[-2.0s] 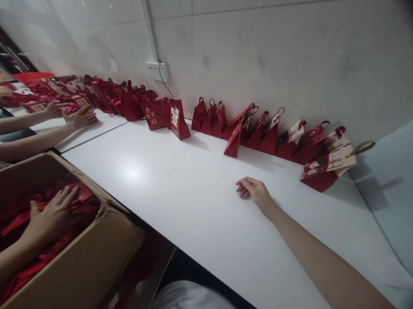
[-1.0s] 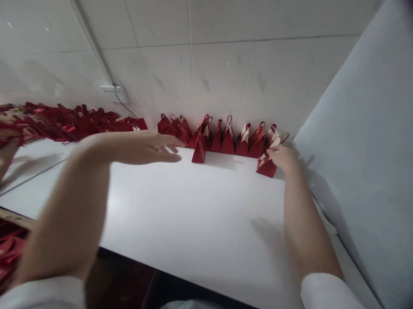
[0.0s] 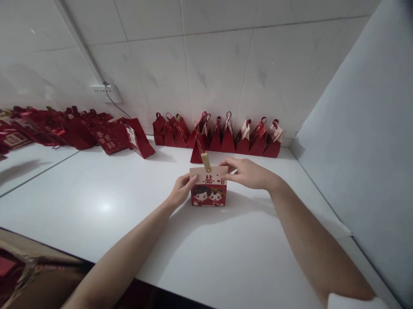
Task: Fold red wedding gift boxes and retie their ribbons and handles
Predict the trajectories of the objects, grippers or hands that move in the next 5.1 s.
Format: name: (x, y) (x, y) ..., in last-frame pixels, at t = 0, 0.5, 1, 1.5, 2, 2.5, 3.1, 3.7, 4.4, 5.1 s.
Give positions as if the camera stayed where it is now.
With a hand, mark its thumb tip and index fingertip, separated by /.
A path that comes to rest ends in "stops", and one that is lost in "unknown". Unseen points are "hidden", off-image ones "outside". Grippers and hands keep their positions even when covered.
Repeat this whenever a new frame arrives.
red and cream cartoon-couple gift box with gold handle: (208, 187) (207, 193) (217, 206) (215, 209) (212, 205) (211, 196) (214, 187) (205, 174) (208, 175) (208, 175)
left hand: (197, 176)/(203, 177) (195, 175)/(200, 184) (213, 196)/(210, 200) (212, 198)/(208, 199) (211, 190)/(207, 191) (200, 177)/(205, 180) (202, 175)/(208, 177) (191, 168)/(197, 170) (196, 171)/(204, 175) (198, 183)/(205, 181)
right hand: (224, 174)/(220, 169) (219, 185)/(226, 183) (214, 185)/(207, 182) (209, 183)/(203, 176) (210, 178)/(217, 184) (210, 176)/(209, 174) (210, 165)/(213, 164) (216, 164)/(218, 161) (220, 179)/(217, 179) (221, 179)/(215, 177)

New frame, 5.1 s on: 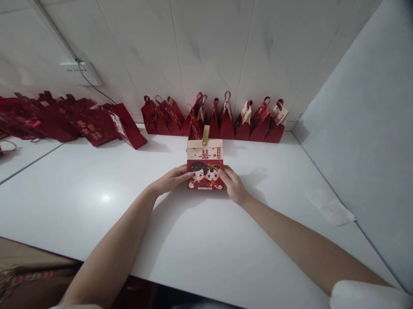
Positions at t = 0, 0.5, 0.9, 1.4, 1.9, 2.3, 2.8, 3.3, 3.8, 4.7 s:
red and cream cartoon-couple gift box with gold handle: (205, 166) (205, 169) (205, 173) (202, 172) (202, 173) (202, 173) (201, 173) (200, 174) (201, 174) (205, 170)
left hand: (194, 175)/(202, 172) (194, 187)/(201, 180) (193, 164)/(202, 171) (185, 160)/(187, 169) (184, 158)/(187, 166) (185, 158)/(192, 161) (178, 154)/(187, 162) (181, 156)/(187, 160) (184, 158)/(186, 164) (188, 158)/(195, 165)
right hand: (220, 170)/(213, 167) (219, 172)/(211, 170) (221, 171)/(212, 174) (217, 178)/(209, 175) (214, 178)/(209, 176) (215, 178)/(209, 176) (214, 178)/(209, 178) (214, 179)/(208, 179) (215, 178)/(209, 177) (219, 173)/(212, 172)

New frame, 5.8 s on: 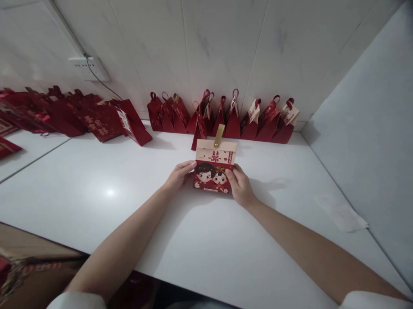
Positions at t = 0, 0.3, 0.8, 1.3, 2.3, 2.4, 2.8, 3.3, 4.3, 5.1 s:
red and cream cartoon-couple gift box with gold handle: (214, 167) (214, 165) (213, 162) (202, 159) (220, 165) (210, 173) (212, 165) (207, 165) (213, 162) (213, 161)
left hand: (198, 163)/(203, 164) (199, 161)/(204, 167) (219, 188)/(194, 152) (193, 160)/(207, 160) (218, 198)/(209, 155) (200, 177)/(210, 156) (190, 159)/(204, 158) (189, 157)/(203, 159) (200, 163)/(206, 167) (195, 159)/(204, 170)
right hand: (228, 170)/(220, 167) (229, 167)/(221, 166) (225, 175)/(222, 164) (222, 179)/(220, 163) (233, 184)/(225, 166) (233, 182)/(225, 158) (223, 172)/(228, 153) (219, 182)/(218, 162) (227, 171)/(220, 171) (227, 171)/(221, 167)

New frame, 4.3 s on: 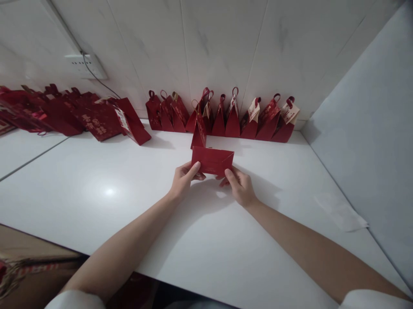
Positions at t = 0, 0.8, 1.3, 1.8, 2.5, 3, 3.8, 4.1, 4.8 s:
red and cream cartoon-couple gift box with gold handle: (212, 161) (212, 161) (213, 160) (214, 152) (211, 156) (200, 159) (205, 156) (206, 157) (207, 160)
left hand: (199, 162)/(205, 166) (194, 159)/(203, 170) (194, 160)/(204, 172) (202, 165)/(207, 162) (202, 164)/(201, 153) (191, 159)/(205, 154) (194, 158)/(195, 150) (194, 159)/(196, 150) (192, 158)/(195, 154)
right hand: (226, 171)/(219, 171) (226, 171)/(220, 166) (226, 170)/(221, 164) (222, 175)/(227, 155) (217, 177)/(237, 150) (218, 180)/(214, 165) (221, 172)/(225, 157) (221, 174)/(222, 160) (217, 175)/(219, 163)

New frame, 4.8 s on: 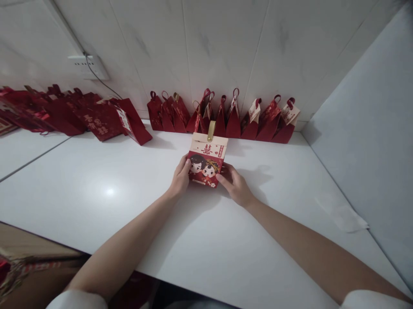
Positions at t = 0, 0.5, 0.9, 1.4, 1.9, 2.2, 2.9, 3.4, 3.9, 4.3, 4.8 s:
red and cream cartoon-couple gift box with gold handle: (207, 160) (208, 161) (202, 168) (207, 170) (204, 174) (204, 175) (206, 172) (211, 167) (209, 170) (204, 169) (221, 171)
left hand: (193, 158)/(195, 154) (192, 159)/(195, 155) (183, 155)/(194, 156) (186, 157)/(195, 160) (183, 155)/(186, 172) (183, 156)/(187, 168) (188, 158)/(189, 156) (195, 161)/(197, 163) unknown
right hand: (217, 175)/(219, 163) (219, 174)/(218, 163) (216, 178)/(215, 163) (224, 169)/(218, 166) (222, 172)/(216, 168) (222, 172)/(215, 169) (223, 170)/(218, 167) (225, 170)/(231, 160) (229, 173)/(220, 170) (216, 181)/(221, 179) (216, 190)/(217, 197)

